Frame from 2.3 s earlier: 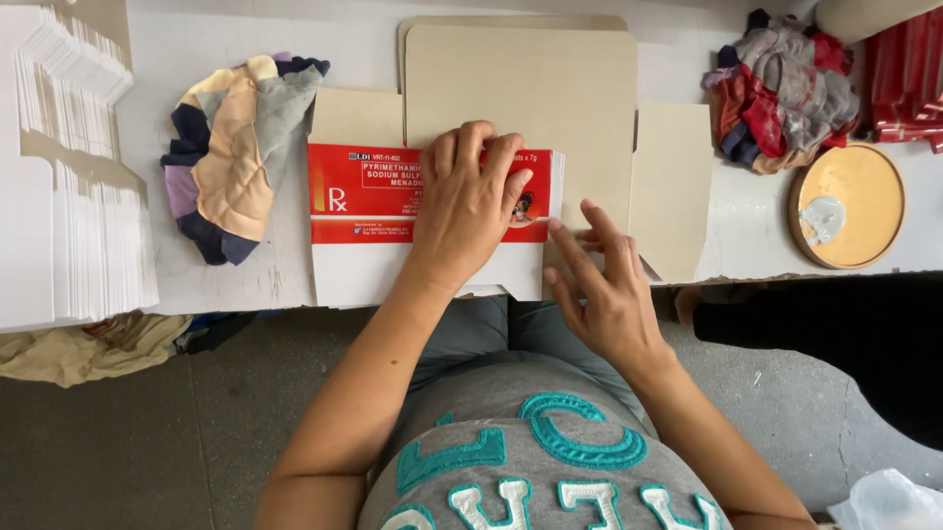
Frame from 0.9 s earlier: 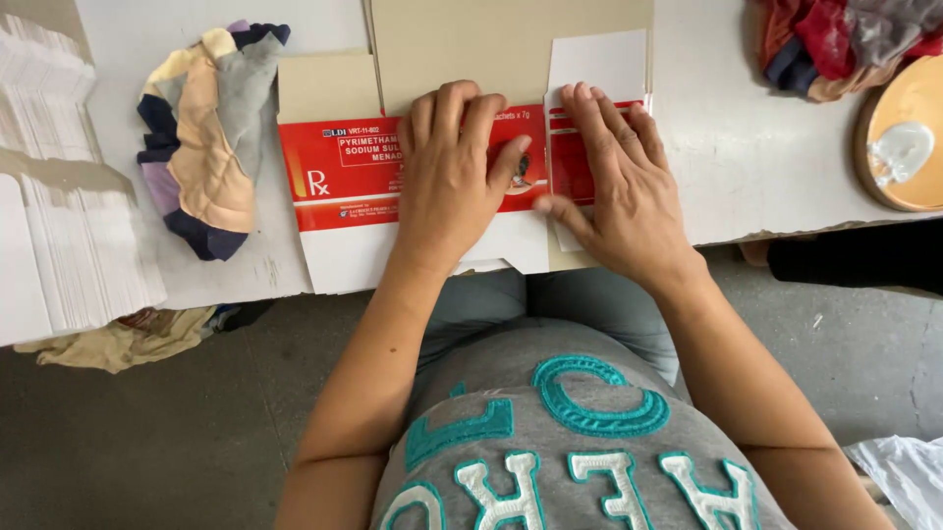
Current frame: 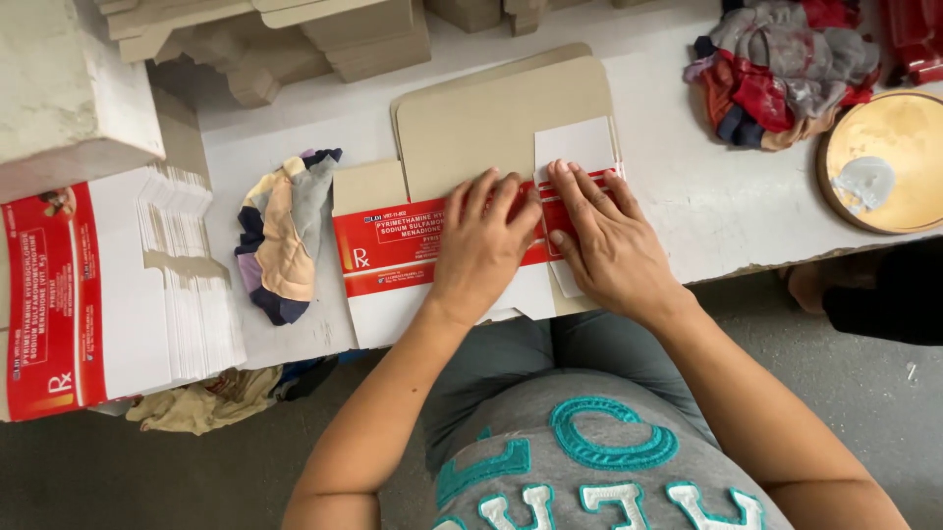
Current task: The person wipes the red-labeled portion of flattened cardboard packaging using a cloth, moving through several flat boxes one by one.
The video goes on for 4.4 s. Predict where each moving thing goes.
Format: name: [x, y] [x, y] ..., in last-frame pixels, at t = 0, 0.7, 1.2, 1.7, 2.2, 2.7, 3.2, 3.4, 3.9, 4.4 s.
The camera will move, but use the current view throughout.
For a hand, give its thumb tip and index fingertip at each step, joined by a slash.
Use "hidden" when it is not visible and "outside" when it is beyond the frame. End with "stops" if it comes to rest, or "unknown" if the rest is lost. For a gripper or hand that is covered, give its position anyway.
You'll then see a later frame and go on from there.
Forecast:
left hand: [531, 225]/[532, 192] [430, 244]/[382, 189] [548, 261]/[527, 174] [546, 258]/[518, 172] [414, 222]/[394, 176] [374, 228]/[368, 192] [404, 239]/[386, 197] [405, 240]/[387, 197] [405, 248]/[391, 198] [449, 454]/[432, 456]
right hand: [554, 233]/[561, 166] [516, 287]/[553, 165] [535, 266]/[558, 121] unknown

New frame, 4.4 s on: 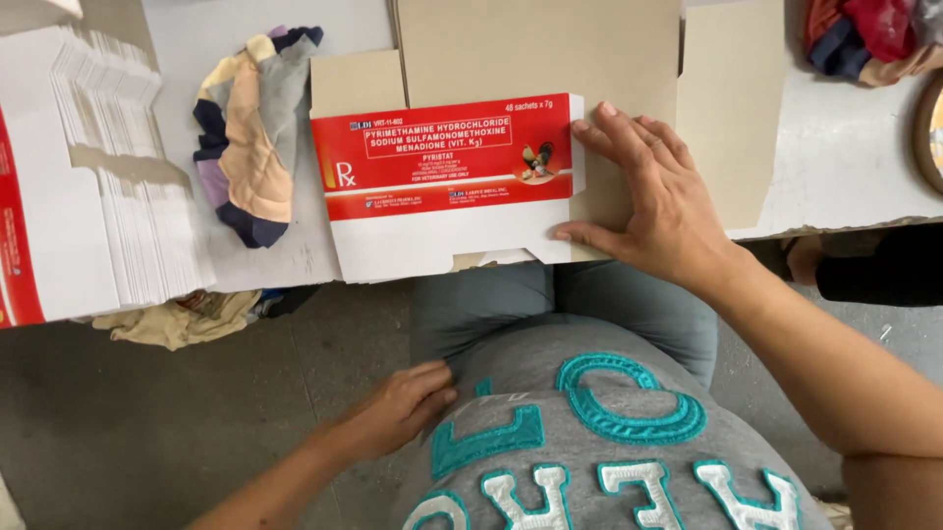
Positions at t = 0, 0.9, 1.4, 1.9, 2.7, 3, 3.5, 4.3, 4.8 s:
left hand: [452, 402]/[434, 402] [614, 266]/[604, 252] [398, 138]/[392, 111] [432, 155]/[392, 108] [525, 151]/[507, 83] [558, 119]/[539, 100] [568, 115]/[546, 89] [567, 116]/[542, 86] [562, 119]/[538, 89]
right hand: [559, 242]/[608, 111] [567, 237]/[596, 123] [563, 244]/[623, 100] [565, 248]/[629, 100] [565, 254]/[636, 106] [834, 177]/outside outside [650, 169]/[650, 117] [612, 136]/[589, 100]

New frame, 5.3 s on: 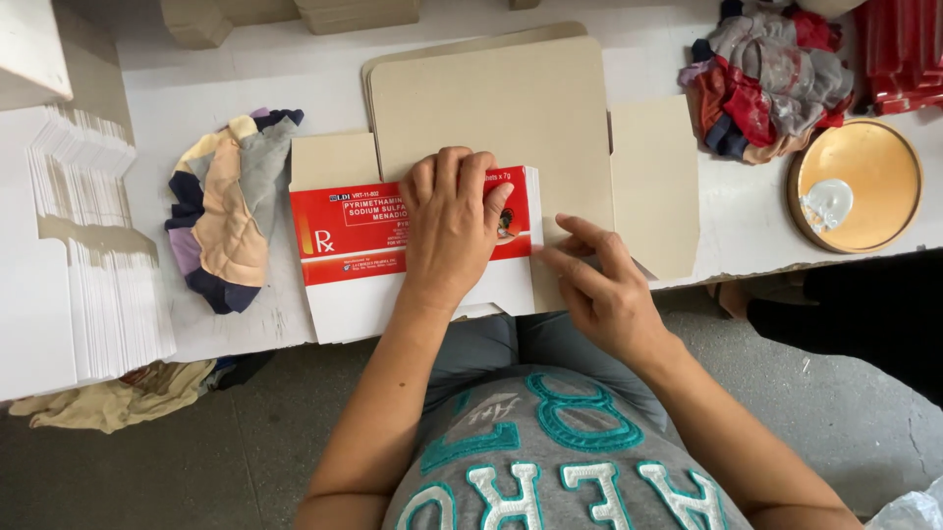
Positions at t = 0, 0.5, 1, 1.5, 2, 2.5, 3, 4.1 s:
beige, grey and navy patchwork cloth: [228, 209] [228, 209] [228, 209] [228, 209] [228, 209] [228, 209] [228, 209] [477, 205]
left hand: [512, 187]/[489, 165] [505, 184]/[488, 166] [495, 185]/[494, 167] [502, 184]/[497, 168] [513, 187]/[500, 165] [502, 197]/[490, 168] [339, 197]/[306, 156] [526, 235]/[519, 174]
right hand: [566, 271]/[542, 250] [617, 239]/[622, 197] [569, 238]/[595, 157] [515, 251]/[558, 145] [503, 282]/[556, 141] [521, 243]/[553, 147] [543, 231]/[561, 150] [555, 220]/[569, 148]

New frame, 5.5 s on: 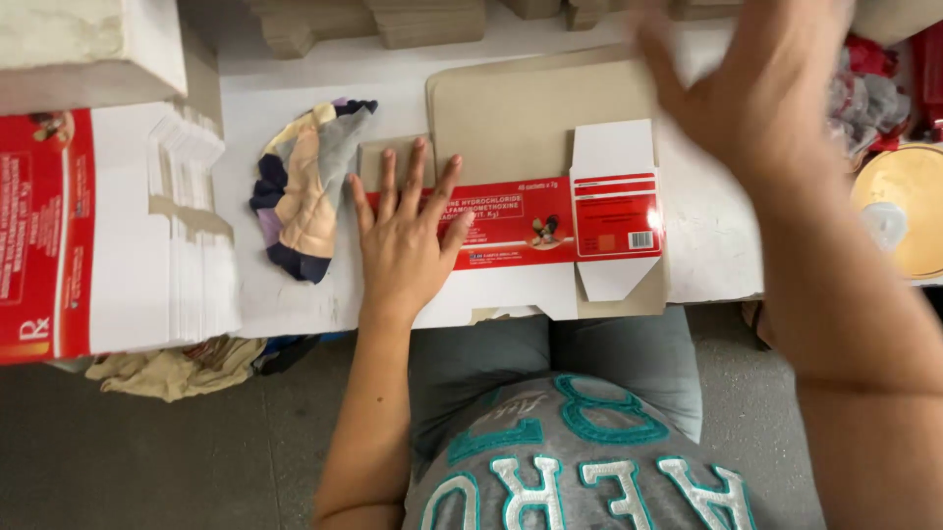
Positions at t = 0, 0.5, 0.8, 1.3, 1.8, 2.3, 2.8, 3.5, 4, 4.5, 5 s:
flattened red-labeled carton: hidden [571, 138] [534, 190] [536, 175] [533, 180] [533, 181] [533, 178] [528, 184] [532, 185] [532, 182] [528, 190]
left hand: [471, 215]/[456, 158] [453, 221]/[442, 195] [400, 198]/[403, 174] [405, 184]/[384, 137] [432, 202]/[401, 149] [429, 198]/[404, 145] [543, 184]/[527, 156] [547, 189]/[535, 167] [544, 185]/[531, 167] [538, 181]/[529, 165] [536, 187]/[523, 169]
right hand: [626, 88]/outside [655, 231]/[622, 208] [581, 264]/[599, 196] [561, 236]/[602, 153] [554, 259]/[600, 160] [552, 256]/[600, 158] [585, 226]/[609, 167] [567, 236]/[573, 182] [575, 289]/[583, 234] [653, 256]/[684, 206] [718, 229]/[782, 176]

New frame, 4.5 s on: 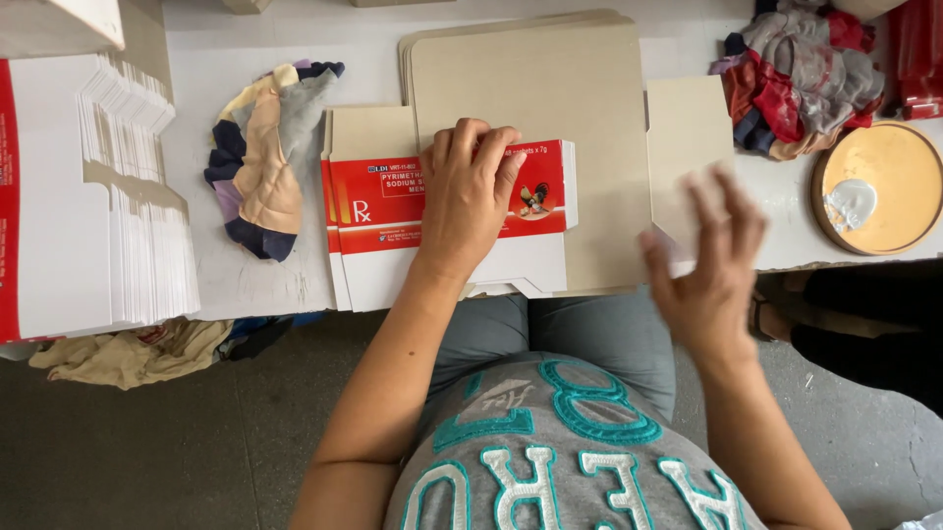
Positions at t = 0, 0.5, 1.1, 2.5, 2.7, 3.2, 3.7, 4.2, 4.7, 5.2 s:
beige, grey and navy patchwork cloth: [270, 159] [270, 159] [270, 159] [426, 164] [506, 167] [522, 193] [376, 252] [273, 170] stops
left hand: [526, 157]/[516, 140] [523, 164]/[509, 145] [518, 168]/[516, 148] [447, 176]/[428, 108] [557, 202]/[549, 134] [564, 233]/[564, 166] [386, 242]/[391, 169] [480, 194]/[457, 139] [569, 233]/[564, 157] [566, 224]/[558, 148]
right hand: [645, 239]/[680, 187] [711, 211]/[780, 155] [582, 201]/[608, 131] [573, 212]/[602, 133] [581, 207]/[606, 131] [590, 209]/[610, 133] [556, 215]/[608, 134] [542, 251]/[606, 139] [568, 225]/[598, 100] outside

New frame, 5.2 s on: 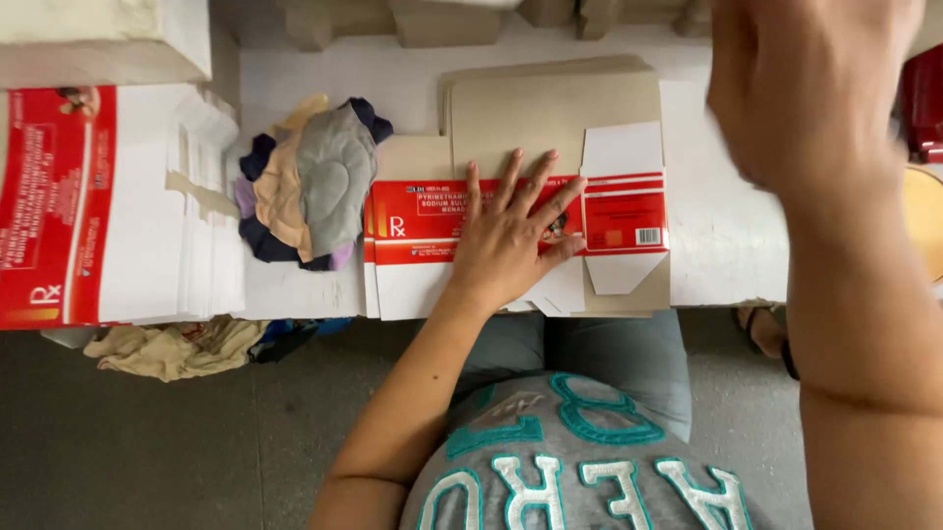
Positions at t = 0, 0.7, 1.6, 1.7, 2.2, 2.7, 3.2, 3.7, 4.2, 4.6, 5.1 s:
flattened red-labeled carton: hidden [560, 193] [563, 193] [561, 193] [581, 188] [574, 191] [573, 186] [571, 195] stops
left hand: [584, 248]/[579, 178] [389, 185]/[384, 146] [469, 202]/[433, 148] [468, 205]/[439, 148] [582, 186]/[571, 179] [593, 184]/[576, 177] [605, 183]/[577, 170] [600, 196]/[571, 177] stops
right hand: outside/[708, 14] [583, 246]/[617, 174] [567, 291]/[617, 180] [565, 286]/[616, 181] [609, 281]/[683, 196] [851, 271]/[906, 249] [833, 258]/[863, 255] [630, 217]/[620, 182] [636, 260]/[615, 235] [636, 281]/[614, 253] [640, 255]/[627, 226]

